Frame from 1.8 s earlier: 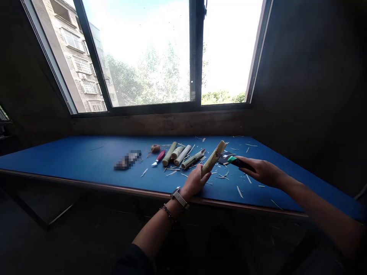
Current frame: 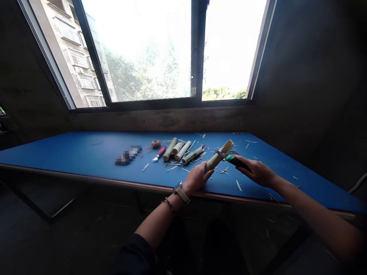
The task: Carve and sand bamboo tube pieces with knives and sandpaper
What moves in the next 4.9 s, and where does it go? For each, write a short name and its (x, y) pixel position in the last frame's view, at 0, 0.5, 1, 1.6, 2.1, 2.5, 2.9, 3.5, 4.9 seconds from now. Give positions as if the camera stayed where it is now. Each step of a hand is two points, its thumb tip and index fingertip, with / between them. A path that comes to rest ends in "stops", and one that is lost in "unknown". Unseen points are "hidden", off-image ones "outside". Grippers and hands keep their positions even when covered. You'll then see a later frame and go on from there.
bamboo tube with slanted carved tip: (217, 157) (217, 158) (226, 159) (221, 161) (223, 159) (226, 161) (222, 160) (219, 158) (207, 155)
black and green handled carving knife: (236, 162) (246, 155) (254, 149) (242, 161) (247, 160) (268, 145) (246, 161) (257, 144) (270, 164)
left hand: (214, 170)/(210, 167) (213, 173)/(210, 169) (216, 177)/(213, 172) (216, 176)/(213, 172) (217, 176)/(213, 173) (218, 178)/(214, 174) (217, 176)/(214, 174) (217, 175)/(213, 173) (201, 145)/(195, 140)

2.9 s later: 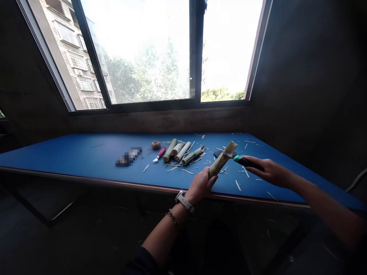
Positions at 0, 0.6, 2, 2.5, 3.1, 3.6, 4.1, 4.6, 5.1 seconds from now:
bamboo tube with slanted carved tip: (221, 160) (218, 158) (206, 156) (203, 148) (198, 148) (189, 159) (184, 175) (190, 171) (194, 172)
black and green handled carving knife: (244, 161) (254, 144) (267, 164) (270, 162) (270, 163) (271, 164) (270, 165) stops
left hand: (216, 176)/(213, 174) (216, 175)/(212, 173) (199, 146)/(194, 141) (210, 136)/(204, 133) (202, 135)/(196, 132) (181, 148)/(176, 145) (170, 179)/(169, 173) (178, 173)/(177, 165) (181, 175)/(181, 167)
right hand: (248, 165)/(239, 155) (256, 150)/(253, 140) (267, 170)/(264, 163) (269, 168)/(271, 165) (269, 169)/(272, 166) (267, 170)/(271, 166) stops

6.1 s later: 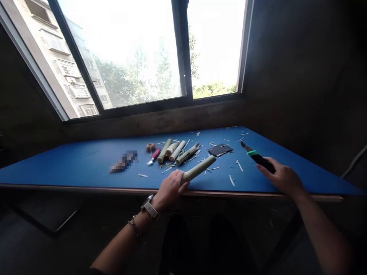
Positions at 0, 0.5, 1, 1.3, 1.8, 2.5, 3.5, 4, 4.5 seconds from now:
bamboo tube with slanted carved tip: (197, 170) (197, 159) (207, 158) (210, 160) (207, 159) (210, 160) (209, 160) (204, 159) (204, 159)
black and green handled carving knife: (258, 159) (255, 159) (224, 161) (228, 160) (252, 122) (234, 138) (240, 131) (232, 150) (259, 126)
left hand: (189, 182)/(186, 178) (206, 169)/(203, 170) (208, 179)/(206, 174) (208, 181)/(207, 176) (208, 179)/(205, 175) (209, 181)/(207, 175) (211, 174)/(208, 168) stops
right hand: (256, 165)/(259, 160) (253, 166)/(254, 160) (226, 165)/(218, 153) (230, 166)/(223, 154) (242, 126)/(251, 127) (237, 141)/(242, 140) (242, 135)/(247, 135) (232, 154)/(230, 149) (253, 131)/(260, 127)

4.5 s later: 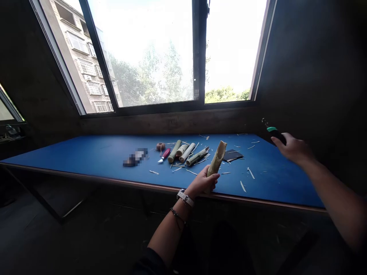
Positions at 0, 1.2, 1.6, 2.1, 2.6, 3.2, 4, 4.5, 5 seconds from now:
bamboo tube with slanted carved tip: (216, 161) (216, 161) (217, 162) (213, 161) (220, 167) (204, 161) stops
black and green handled carving knife: (275, 134) (264, 141) (250, 155) (264, 141) (247, 168) (248, 167) (251, 167) (269, 169) (269, 169)
pale straight-cut bamboo tube: (188, 152) (188, 152) (188, 152) (188, 152) (188, 152) (191, 149) (200, 135) (239, 166) (247, 174)
left hand: (222, 175)/(218, 171) (220, 174)/(218, 171) (221, 174)/(218, 171) (220, 173)/(216, 172) (221, 182)/(219, 177) (198, 148)/(195, 146) (197, 138)/(203, 145) (227, 167)/(238, 185) (240, 193)/(241, 193)
right hand: (269, 138)/(276, 136) (259, 145)/(264, 143) (246, 159)/(247, 154) (262, 144)/(265, 145) (249, 169)/(250, 167) (253, 169)/(252, 168) (251, 170)/(250, 168) (259, 149)/(244, 141) (248, 167)/(240, 155)

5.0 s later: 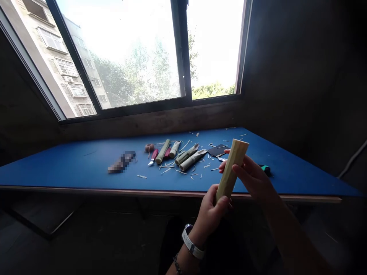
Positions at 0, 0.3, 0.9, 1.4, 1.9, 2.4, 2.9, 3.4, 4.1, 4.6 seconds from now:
pale straight-cut bamboo tube: (231, 173) (230, 179) (214, 182) (220, 196) (227, 188) (239, 170) (234, 199) (232, 190) (231, 192) (234, 201)
left hand: (226, 192)/(228, 191) (231, 204)/(232, 200) (227, 199)/(223, 192) (221, 171)/(220, 160) (223, 175)/(222, 162) (236, 200)/(232, 190) (214, 214)/(224, 205) (198, 196)/(197, 185) (189, 190)/(200, 192) (201, 206)/(212, 221)
right hand: (232, 165)/(225, 152) (236, 167)/(224, 160) (222, 187)/(213, 168) (224, 192)/(217, 174) (227, 190)/(222, 170) (239, 174)/(242, 157) (251, 169)/(247, 151) (269, 175)/(267, 168) (262, 183)/(258, 168) (251, 187)/(250, 172)

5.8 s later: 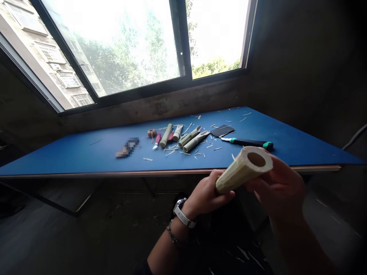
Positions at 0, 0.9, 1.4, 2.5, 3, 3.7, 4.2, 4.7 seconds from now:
black and green handled carving knife: (246, 143) (246, 143) hidden (239, 114) (215, 124) (218, 127) (219, 123) (217, 126)
pale straight-cut bamboo tube: (242, 171) (247, 181) (226, 147) (200, 136) (199, 122) (201, 122) (203, 120) (199, 121)
left hand: (233, 194)/(229, 180) (221, 163)/(224, 148) (221, 157)/(220, 146) (207, 141)/(204, 141) (203, 131)/(201, 131) (205, 129)/(205, 126) (199, 122)/(203, 127) (195, 123)/(202, 125)
right hand: (239, 176)/(244, 157) (253, 192)/(256, 167) unknown

